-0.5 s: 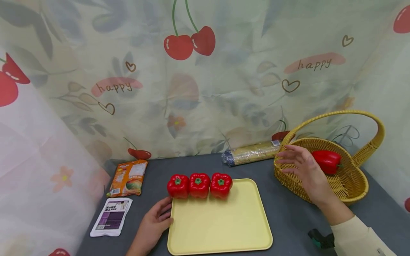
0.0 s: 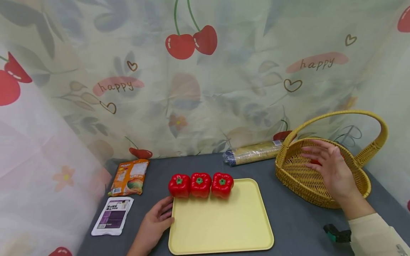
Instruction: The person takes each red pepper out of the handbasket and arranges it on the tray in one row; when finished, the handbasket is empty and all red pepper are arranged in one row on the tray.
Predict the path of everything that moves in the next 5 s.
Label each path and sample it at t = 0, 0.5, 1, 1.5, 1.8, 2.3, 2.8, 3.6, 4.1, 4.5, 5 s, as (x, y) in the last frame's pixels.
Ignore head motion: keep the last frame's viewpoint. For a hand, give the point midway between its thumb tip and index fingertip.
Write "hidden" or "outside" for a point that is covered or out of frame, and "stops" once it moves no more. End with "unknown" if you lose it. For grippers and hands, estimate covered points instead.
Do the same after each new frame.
red bell pepper: (322, 162) (322, 162) (322, 162) (322, 162) (324, 162) (318, 158) (316, 161) (314, 163) (315, 160) (319, 158) (319, 154)
right hand: (315, 143) (335, 140) (343, 143) (336, 143) (329, 145) (316, 155) (314, 159) (310, 160) (312, 155) (316, 151) (318, 149)

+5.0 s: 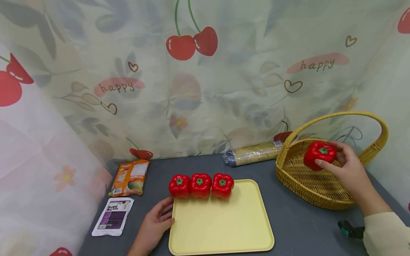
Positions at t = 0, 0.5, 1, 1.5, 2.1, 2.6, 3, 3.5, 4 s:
red bell pepper: (320, 155) (313, 157) (301, 163) (280, 174) (258, 185) (252, 187) (248, 184) (247, 182) (245, 182)
right hand: (319, 150) (312, 152) (300, 159) (280, 171) (257, 180) (250, 183) (247, 179) stops

